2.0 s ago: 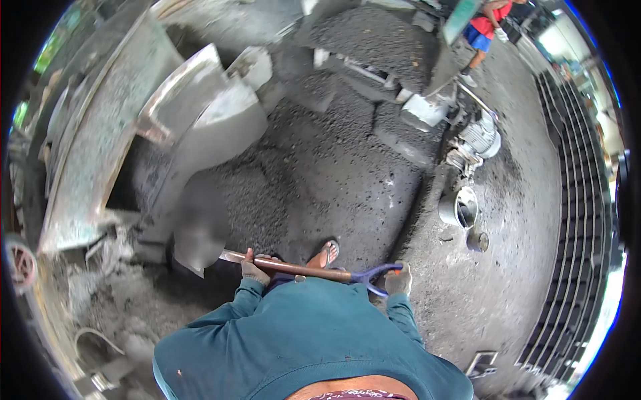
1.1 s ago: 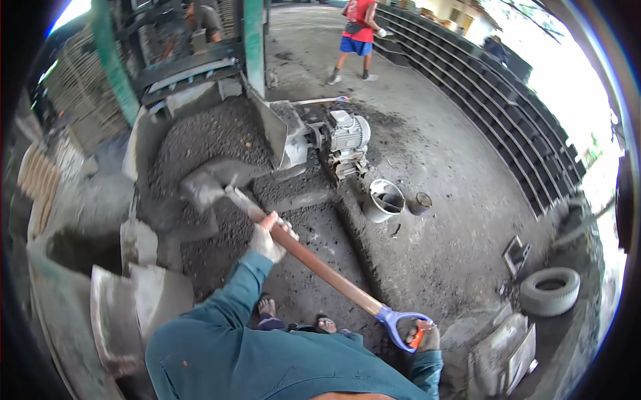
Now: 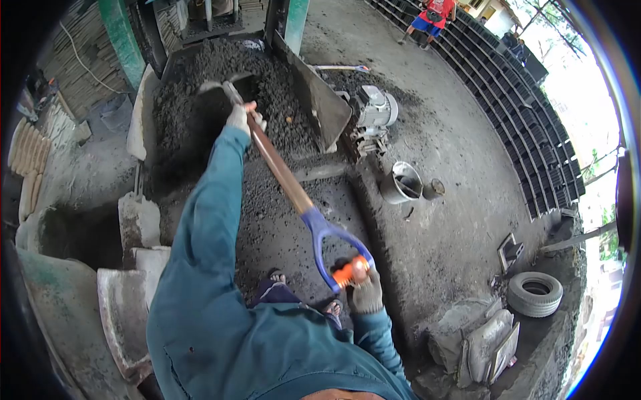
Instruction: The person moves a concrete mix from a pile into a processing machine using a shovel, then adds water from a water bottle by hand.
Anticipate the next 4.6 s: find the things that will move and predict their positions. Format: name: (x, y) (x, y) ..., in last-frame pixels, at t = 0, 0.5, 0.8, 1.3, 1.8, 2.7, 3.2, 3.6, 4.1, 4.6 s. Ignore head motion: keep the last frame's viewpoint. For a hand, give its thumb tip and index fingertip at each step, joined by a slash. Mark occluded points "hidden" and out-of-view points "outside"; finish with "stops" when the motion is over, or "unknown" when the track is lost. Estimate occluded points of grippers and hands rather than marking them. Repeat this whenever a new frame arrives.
shovel with blue D-handle: (272, 162) (354, 240) (350, 237) (317, 175) (351, 248) (270, 178) (293, 145) (325, 303) (351, 361) outside
left hand: (254, 102)/(250, 111) (370, 221)/(363, 232) (349, 201)/(344, 210) (304, 129)/(304, 138) (354, 225)/(351, 228) (207, 162)/(250, 147) (259, 109)/(262, 120) (280, 312)/(287, 316) (323, 372)/(327, 369) outside
right hand: (359, 263)/(354, 262) (424, 342)/(421, 345) (428, 349)/(425, 352) (412, 290)/(411, 287) (436, 356)/(434, 352) unknown

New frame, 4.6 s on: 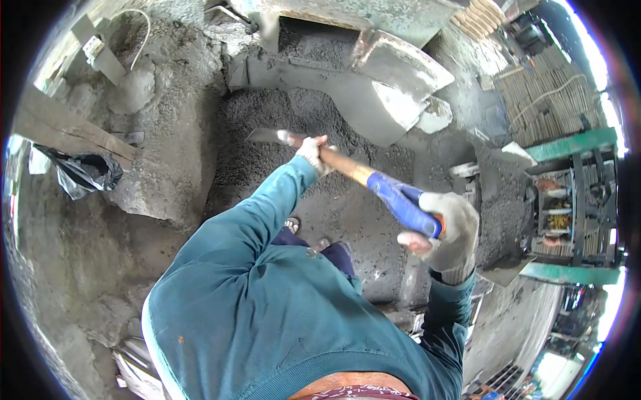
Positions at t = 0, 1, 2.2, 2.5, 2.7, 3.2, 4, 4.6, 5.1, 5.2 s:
shovel with blue D-handle: (339, 163) (399, 90) (243, 177) (232, 206) (230, 261) (234, 195) (375, 149) (257, 204) (251, 186) (256, 191)
left hand: (327, 137)/(325, 140) (418, 81)/(417, 85) (178, 235)/(189, 236) (197, 288)/(206, 293) (209, 341)/(221, 338) (208, 259)/(216, 258) (277, 147)/(282, 157) (192, 262)/(200, 262) (198, 218)/(205, 223) (203, 234)/(209, 238)
right hand: (396, 240)/(427, 203) (468, 106)/(467, 86) (271, 137)/(275, 137) (229, 189)/(230, 193) (222, 271)/(224, 272) (231, 184)/(233, 184) (406, 140)/(404, 143) (252, 196)/(252, 198) (251, 176)/(252, 178) (256, 183)/(256, 185)

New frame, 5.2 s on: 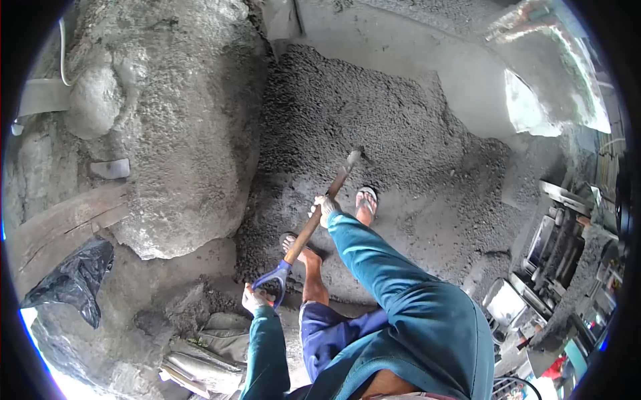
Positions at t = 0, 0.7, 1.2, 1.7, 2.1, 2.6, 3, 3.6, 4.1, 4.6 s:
shovel with blue D-handle: (317, 215) (532, 273) hidden (338, 271) (273, 290) (317, 259) (450, 284) hidden (483, 393) (434, 311)
left hand: (245, 283)/(253, 289) (375, 275)/(367, 287) outside (232, 310)/(242, 326) (223, 352)/(235, 347) (247, 313)/(253, 321) (287, 293)/(292, 302) outside outside (483, 311)/(489, 294)
right hand: (317, 196)/(318, 197) (552, 254)/(550, 251) (591, 330)/(591, 322) (343, 242)/(342, 247) (267, 282)/(266, 285) (316, 244)/(317, 246) (462, 274)/(457, 273) unknown

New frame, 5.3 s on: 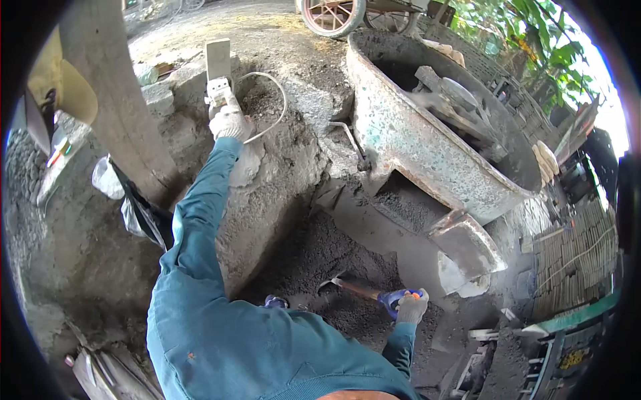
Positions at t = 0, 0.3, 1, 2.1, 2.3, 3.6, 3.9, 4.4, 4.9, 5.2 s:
shovel with blue D-handle: (363, 291) (363, 283) (367, 285) (389, 340) (384, 354) (309, 371) (317, 368) outside outside outside
left hand: (245, 118)/(225, 91) (246, 119)/(230, 92) (243, 118)/(231, 92) (289, 278)/(286, 283) (290, 317)/(286, 322) (316, 370)/(312, 371) (320, 361)/(316, 364) outside outside (501, 399)/(496, 399)
right hand: (407, 293)/(419, 289) (403, 279)/(417, 278) (405, 282)/(419, 279) (405, 348)/(418, 345) (386, 367)/(401, 364) outside outside outside outside outside

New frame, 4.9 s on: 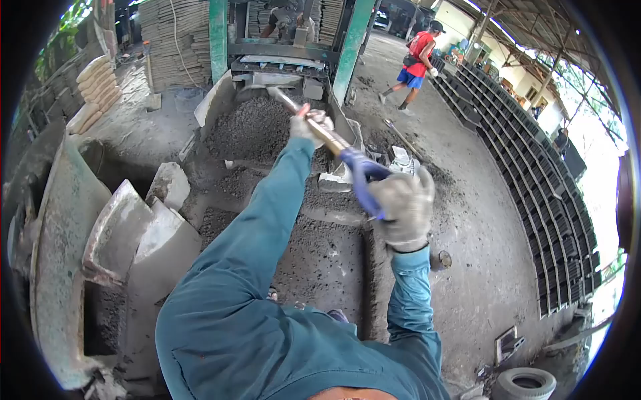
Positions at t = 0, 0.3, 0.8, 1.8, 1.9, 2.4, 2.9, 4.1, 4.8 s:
shovel with blue D-handle: (325, 136) (281, 171) (291, 206) (292, 182) (290, 165) (319, 181) (335, 226) (328, 192) (343, 266)
left hand: (308, 104)/(312, 113) (283, 147)/(285, 155) (293, 178)/(292, 191) (295, 160)/(291, 163) (293, 144)/(289, 147) (321, 148)/(315, 154) (339, 191)/(334, 198) (326, 156)/(325, 166) (348, 228)/(344, 233)
right hand: (375, 197)/(381, 189) (306, 270)/(310, 269) (337, 317)/(337, 311) (357, 308)/(353, 312) (347, 280)/(344, 282) (407, 319)/(405, 318) (400, 362)/(404, 351) (388, 312)/(398, 304) outside

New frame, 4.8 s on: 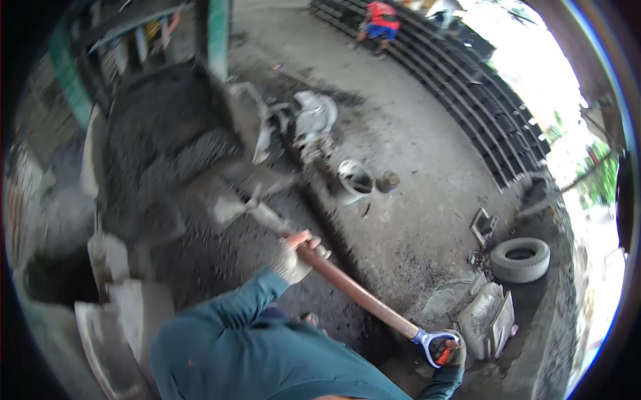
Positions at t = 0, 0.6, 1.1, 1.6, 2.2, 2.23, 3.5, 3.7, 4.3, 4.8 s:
shovel with blue D-handle: (320, 265) (274, 192) (277, 205) (189, 147) (257, 282) (260, 292) outside outside outside (232, 392)
left hand: (308, 233)/(306, 239) (211, 137)/(235, 149) (191, 221)/(258, 203) (150, 130)/(165, 128) (212, 296)/(221, 299) (218, 310)/(226, 313) outside outside outside (216, 395)/(218, 393)
right hand: (449, 344)/(448, 335) (480, 292)/(485, 269) unknown

